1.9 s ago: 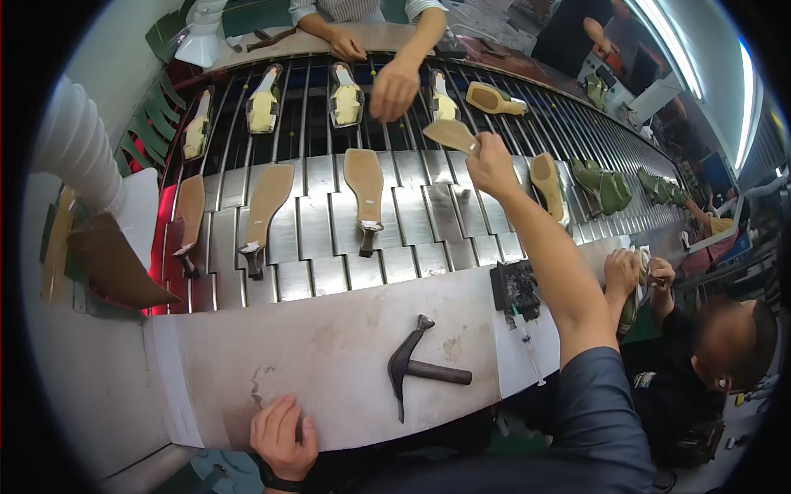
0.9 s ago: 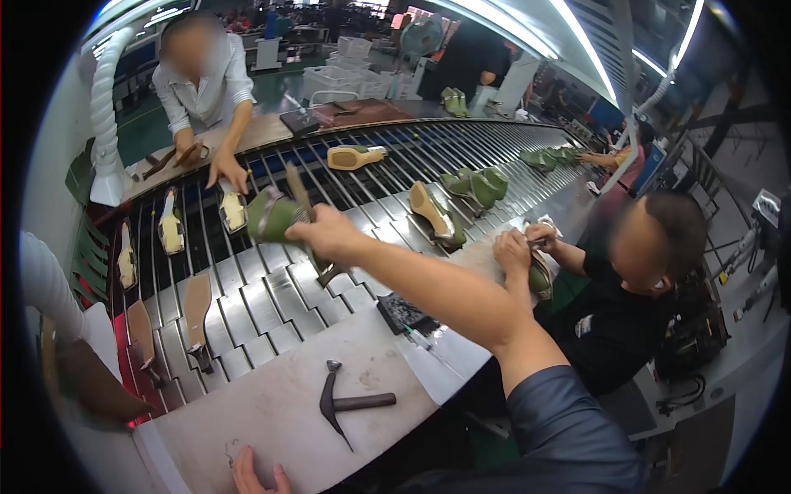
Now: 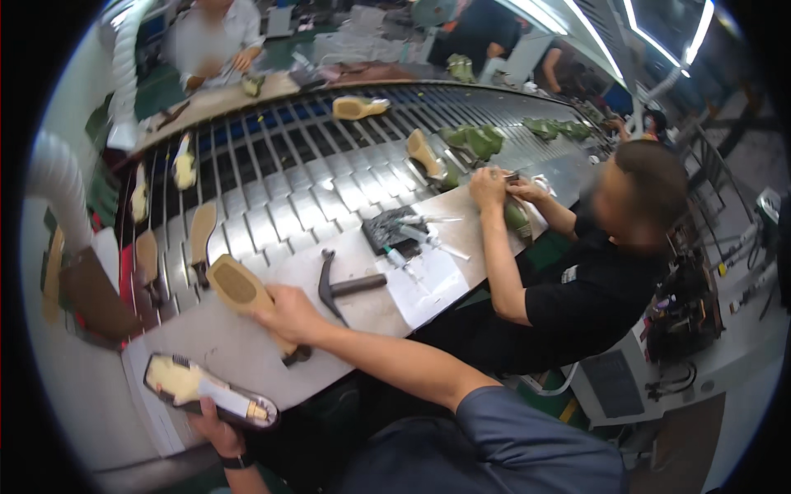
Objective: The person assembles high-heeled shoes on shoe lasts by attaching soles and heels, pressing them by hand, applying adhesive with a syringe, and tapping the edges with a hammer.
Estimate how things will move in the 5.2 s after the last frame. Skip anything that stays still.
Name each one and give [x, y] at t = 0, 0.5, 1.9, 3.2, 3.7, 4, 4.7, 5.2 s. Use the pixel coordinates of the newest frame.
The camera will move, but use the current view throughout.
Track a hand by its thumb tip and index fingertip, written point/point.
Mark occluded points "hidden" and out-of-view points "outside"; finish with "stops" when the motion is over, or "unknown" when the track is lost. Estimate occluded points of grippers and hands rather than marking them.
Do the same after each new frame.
green shoe last with metallic upper: [208, 390] [214, 392] [223, 377] [188, 412] [181, 412] [192, 409] [201, 399] [195, 397]
tan sole with heel: [251, 300] [258, 309] [317, 389] [241, 418] [235, 418] [233, 420] [223, 365] [215, 359]
left hand: [199, 393]/[196, 376] [210, 397]/[198, 376] [199, 363]/[186, 320] [224, 435]/[205, 364] [222, 436]/[201, 368] [205, 430]/[198, 373] [147, 327]/[180, 303] [164, 346]/[168, 303]
right hand: [255, 306]/[263, 289] [267, 321]/[289, 339] [326, 401]/[316, 399] [270, 424]/[259, 429] [265, 427]/[257, 434] [262, 428]/[256, 436] [234, 352]/[231, 366] [230, 350]/[232, 362]

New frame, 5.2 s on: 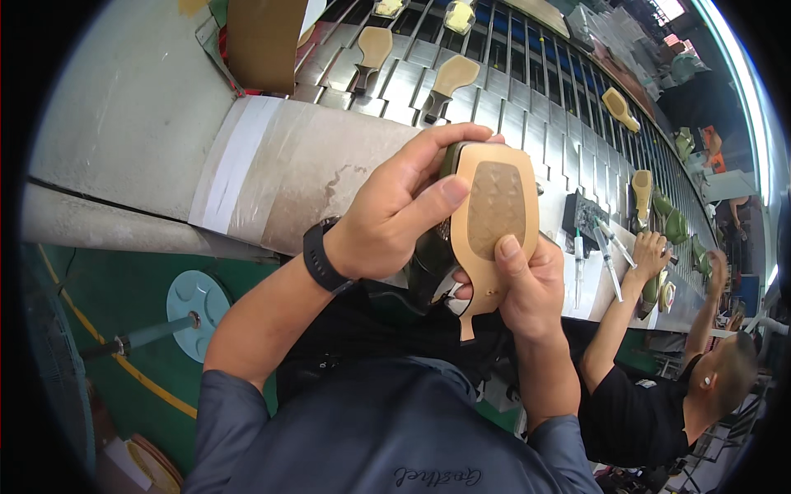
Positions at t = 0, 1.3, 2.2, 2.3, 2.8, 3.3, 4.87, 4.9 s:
green shoe last with metallic upper: [433, 247] [371, 254] [349, 233] [352, 231] [439, 242] [357, 261] [361, 221] [360, 222]
tan sole with heel: [491, 228] [339, 298] [303, 265] [306, 261] [449, 240] [378, 278] [388, 226] [387, 226]
left hand: [467, 170]/[484, 127] [330, 230]/[296, 207] [268, 185]/[256, 185] [270, 183]/[258, 181] [313, 188]/[371, 197] [361, 178]/[394, 198] [398, 120]/[408, 135] [399, 119]/[409, 135]
right hand: [507, 233]/[470, 234] [359, 320]/[376, 319] [339, 276]/[369, 289] [347, 273]/[377, 267] [549, 225]/[517, 212] [372, 240]/[371, 184] [392, 184]/[413, 190] [387, 187]/[411, 197]

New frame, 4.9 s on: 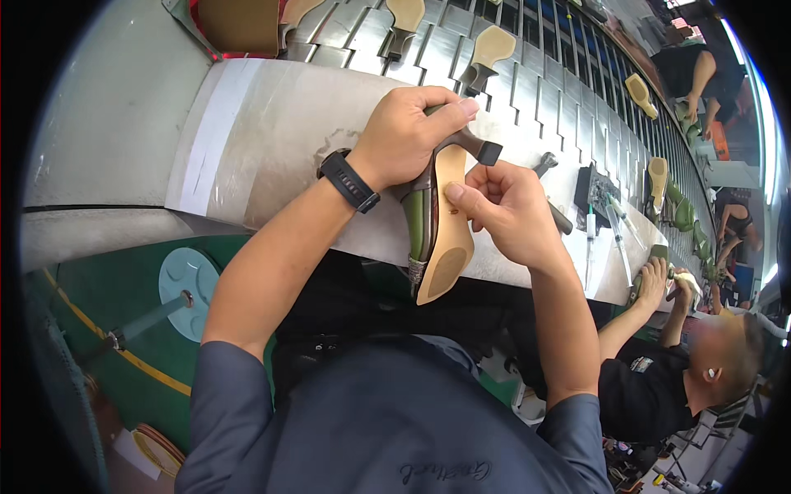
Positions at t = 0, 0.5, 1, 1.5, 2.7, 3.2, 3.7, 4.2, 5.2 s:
green shoe last with metallic upper: [415, 216] [416, 216] [415, 214] [411, 211] [420, 187] [411, 190] [406, 191] [398, 195] [417, 183]
tan sole with heel: [447, 222] [446, 227] [446, 222] [441, 223] [415, 225] [401, 234] [391, 242] [389, 260] [453, 194]
cobbler's hammer: [550, 204] [550, 204] [550, 204] [550, 204] [550, 204] [550, 204] [550, 204] [550, 204] [493, 206]
left hand: [469, 103]/[469, 117] [468, 92]/[463, 116] [442, 70]/[462, 110] [448, 75]/[451, 114] [392, 242]/[393, 190] [388, 247]/[398, 199] [387, 244]/[397, 203] [389, 248]/[399, 209] [412, 215]/[420, 145]
right hand: [450, 180]/[470, 188] [434, 184]/[464, 200] [433, 152]/[460, 164] [417, 171]/[434, 145] [434, 216]/[446, 156] [408, 235]/[419, 166] [410, 234]/[417, 168] [411, 236]/[417, 174] [504, 214]/[501, 176]

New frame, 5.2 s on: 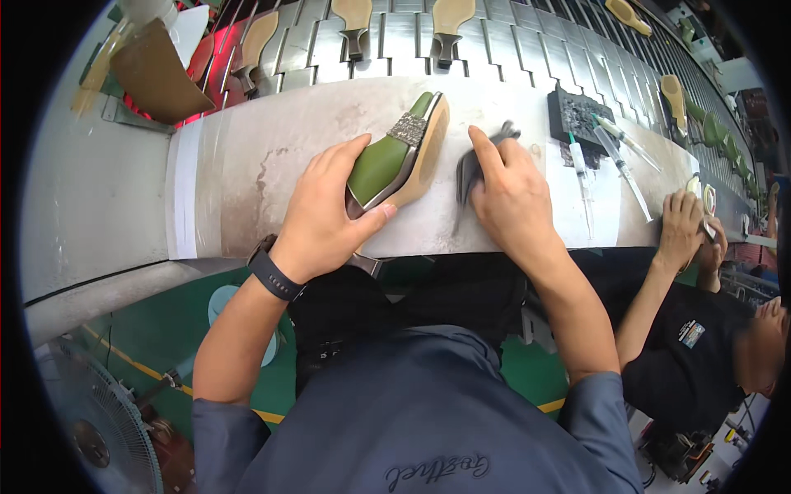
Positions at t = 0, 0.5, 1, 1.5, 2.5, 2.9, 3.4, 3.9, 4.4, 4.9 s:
green shoe last with metallic upper: [378, 170] [400, 173] [402, 164] [403, 168] [375, 175] [375, 173] [365, 168] [392, 161] [397, 151] [399, 149]
tan sole with heel: [420, 170] [431, 157] [438, 125] [439, 118] [385, 207] [390, 193] [382, 187] [381, 259] [376, 257] [384, 262]
cobbler's hammer: [473, 170] [501, 186] [498, 127] [488, 133] [412, 257] [394, 255] [402, 236] [490, 125] [435, 118] [453, 48]
left hand: [384, 204]/[369, 132] [411, 201]/[422, 102] [406, 208]/[418, 106] [409, 207]/[414, 106] [369, 189]/[367, 138] [366, 186]/[365, 141] [356, 182]/[347, 141] [413, 168]/[375, 107] stops
right hand: [492, 176]/[474, 136] [473, 171]/[459, 153] [459, 137]/[456, 118] [454, 146]/[448, 124] [406, 227]/[403, 197] [387, 255]/[378, 225] [381, 243]/[371, 212] [454, 129]/[452, 102] [418, 133]/[416, 112] [425, 48]/[418, 56]

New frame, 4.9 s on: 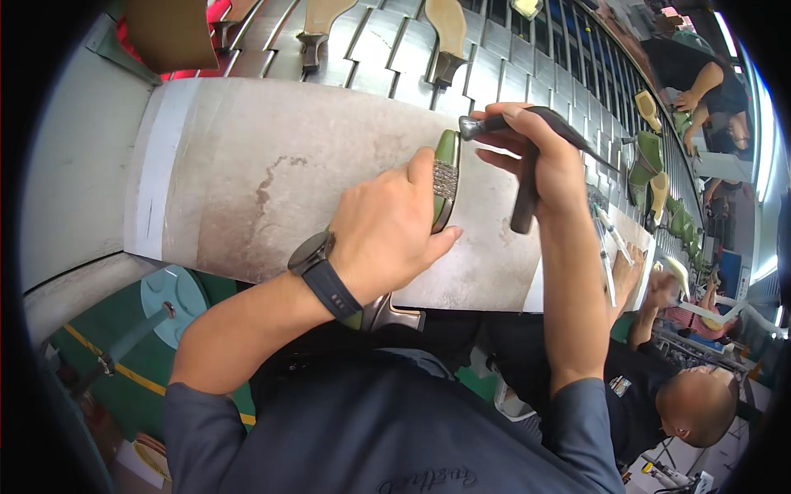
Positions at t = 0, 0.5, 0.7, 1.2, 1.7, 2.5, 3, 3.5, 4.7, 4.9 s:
green shoe last with metallic upper: [439, 204] [443, 285] [437, 265] [380, 224] [361, 232] [330, 224] stops
tan sole with heel: [402, 316] [484, 294] [480, 268] [488, 299] [425, 261] [366, 224] stops
cobbler's hammer: [538, 133] [571, 273] [556, 394] [600, 352] [583, 357] [455, 291] [469, 263] [455, 336] [460, 309] [468, 253]
left hand: [442, 228]/[425, 151] [479, 281]/[549, 221] [479, 263]/[530, 186] [475, 276]/[532, 224] [461, 303]/[493, 262] [391, 299]/[360, 267] [394, 299]/[364, 270] [367, 283]/[368, 270] stops
right hand: [505, 113]/[487, 112] [547, 266]/[542, 224] [519, 402]/[550, 360] [556, 375]/[584, 318] [539, 381]/[548, 328] [438, 281]/[419, 263] [435, 281]/[417, 256] [414, 332]/[407, 306] [423, 302]/[416, 275] [430, 259]/[415, 243]

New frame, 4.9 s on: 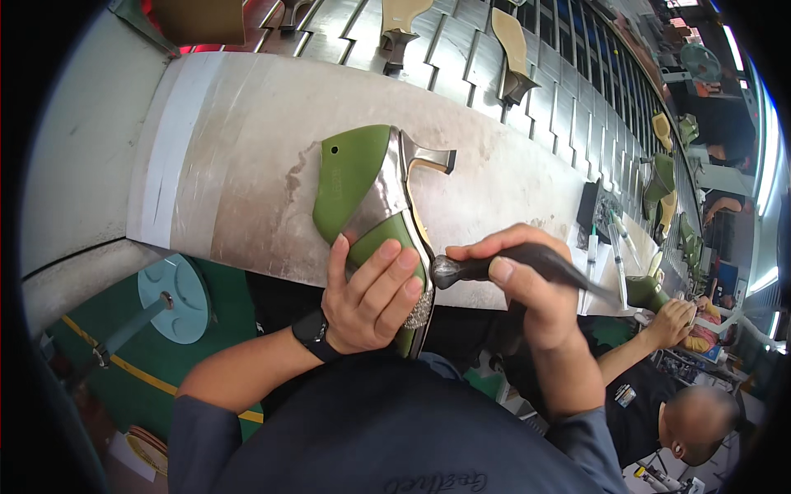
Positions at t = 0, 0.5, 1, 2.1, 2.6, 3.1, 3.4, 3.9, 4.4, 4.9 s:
green shoe last with metallic upper: [377, 222] [376, 239] [366, 225] [352, 206] [361, 347] [427, 308] [433, 300] [395, 364] [387, 367] [394, 365]
tan sole with heel: [419, 222] [419, 212] [410, 222] [387, 185] [410, 327] [469, 302] [476, 301] [428, 397] [424, 397] [434, 398]
cobbler's hammer: [525, 259] [506, 201] [516, 204] [515, 238] [510, 218] stops
glue syringe with green tip: [591, 256] [591, 256] [591, 256] [591, 256] [591, 256] [591, 256] [591, 256] [588, 270] [476, 387] [460, 394]
left hand: [411, 287]/[417, 277] [415, 307]/[422, 294] [407, 296]/[413, 280] [391, 280]/[417, 256] [243, 285]/[392, 272] [364, 219]/[440, 252] [438, 280]/[444, 229] [402, 355]/[415, 320] [393, 362]/[407, 320] [401, 362]/[413, 318]
right hand: [491, 264]/[472, 246] [463, 197]/[447, 197] [494, 183]/[475, 179] [498, 224]/[498, 193] [448, 386]/[416, 320] [493, 354]/[451, 308] [488, 338]/[454, 299] [577, 290]/[589, 245] [456, 451]/[470, 406] [442, 458]/[452, 419]

